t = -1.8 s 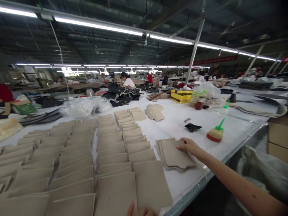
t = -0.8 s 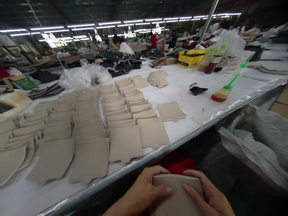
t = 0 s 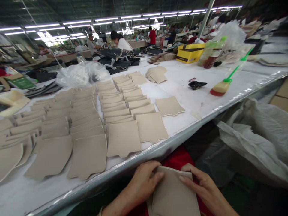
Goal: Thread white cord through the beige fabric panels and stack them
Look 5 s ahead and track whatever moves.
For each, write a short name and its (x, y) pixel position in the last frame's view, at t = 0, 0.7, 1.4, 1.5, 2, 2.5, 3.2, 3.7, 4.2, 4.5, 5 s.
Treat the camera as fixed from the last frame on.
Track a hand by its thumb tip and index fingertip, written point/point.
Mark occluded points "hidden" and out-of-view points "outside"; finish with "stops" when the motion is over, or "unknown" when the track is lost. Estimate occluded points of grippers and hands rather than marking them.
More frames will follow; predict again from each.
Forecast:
beige fabric panel: (174, 195) (174, 201) (171, 215) (172, 215) (170, 213) (173, 213) outside outside outside (182, 214) (184, 212)
left hand: (162, 174)/(163, 174) (162, 184)/(166, 192) (166, 195)/(167, 197) (166, 194)/(166, 196) (165, 181)/(164, 190) (164, 196)/(163, 205) (171, 199)/(173, 208) (173, 199)/(174, 207) (171, 202)/(179, 203) (170, 203)/(175, 201) (181, 194)/(170, 206)
right hand: (179, 176)/(183, 183) (174, 183)/(179, 188) (170, 198)/(174, 199) (170, 196)/(174, 198) (175, 197)/(176, 203) (174, 189)/(174, 197) (177, 195)/(175, 193) (178, 196)/(180, 196) (181, 199)/(185, 200) (180, 194)/(186, 200) (186, 188)/(188, 199)

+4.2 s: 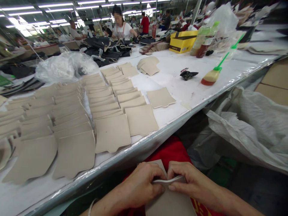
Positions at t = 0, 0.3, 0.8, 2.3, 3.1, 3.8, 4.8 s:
beige fabric panel: (170, 201) (169, 200) (171, 198) (165, 94) (162, 95) stops
beige fabric panel: (158, 166) (158, 166) (158, 166) (158, 181) (165, 182) (164, 187) (163, 189)
left hand: (159, 190)/(167, 191) (158, 191)/(162, 189) (169, 182)/(158, 194) (145, 174)/(146, 163) (158, 177)/(157, 166) (159, 174)/(154, 174) (159, 174)/(159, 179)
right hand: (169, 186)/(173, 187) (168, 181)/(174, 187) (173, 176)/(175, 186) (174, 74)/(173, 76) (163, 166)/(160, 165) (161, 166)/(158, 164) (160, 169)/(161, 170)

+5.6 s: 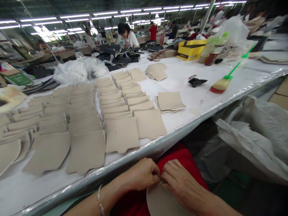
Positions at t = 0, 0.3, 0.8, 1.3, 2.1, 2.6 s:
beige fabric panel: (164, 202) (157, 191) (169, 212) (170, 214) outside (177, 214)
left hand: (156, 181)/(155, 186) (154, 183)/(154, 185) (162, 188)/(162, 194) (160, 193)/(165, 200) (169, 195)/(174, 202) (166, 194)/(170, 203)
right hand: (164, 180)/(163, 184) (165, 192)/(165, 192) (174, 192)/(169, 195) (172, 190)/(171, 199) (172, 195)/(178, 203) (181, 194)/(187, 202)

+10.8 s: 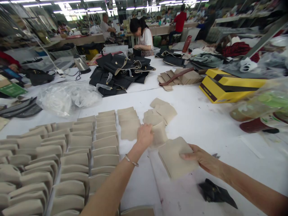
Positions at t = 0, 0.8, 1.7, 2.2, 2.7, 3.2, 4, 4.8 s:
small stack of beige panels: (177, 157) (170, 137) (170, 138) (174, 149) (170, 141) (168, 141) (165, 138) (162, 132)
left hand: (153, 134)/(154, 130) (148, 131)/(145, 121) (150, 127)/(148, 124) (151, 126)/(150, 126) (155, 126)/(155, 130) (156, 129)/(156, 130) (157, 133)/(153, 132) (158, 134)/(156, 124)
right hand: (181, 155)/(175, 151) (174, 133)/(171, 126) (171, 136)/(168, 129) (176, 146)/(168, 136) (174, 141)/(164, 133) (172, 140)/(166, 124) (168, 135)/(166, 134) (163, 108)/(165, 109)

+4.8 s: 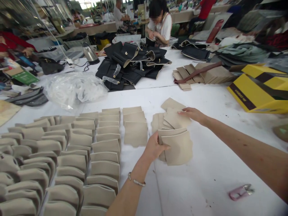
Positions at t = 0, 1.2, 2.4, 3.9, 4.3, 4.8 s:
small stack of beige panels: (176, 147) (177, 138) (176, 134) (167, 125) (165, 118) (164, 123)
loose pile of beige panels: (172, 115) (169, 110) (169, 112) (162, 108) (159, 105) (159, 107)
left hand: (171, 148)/(168, 134) (169, 138)/(162, 126) (168, 134)/(162, 125) (176, 140)/(170, 122) (175, 133)/(167, 115) (171, 137)/(170, 122)
right hand: (178, 111)/(180, 113) (171, 98)/(174, 96) (157, 105)/(155, 103) (157, 101)/(159, 99) (158, 99)/(158, 98) (152, 101)/(152, 98)

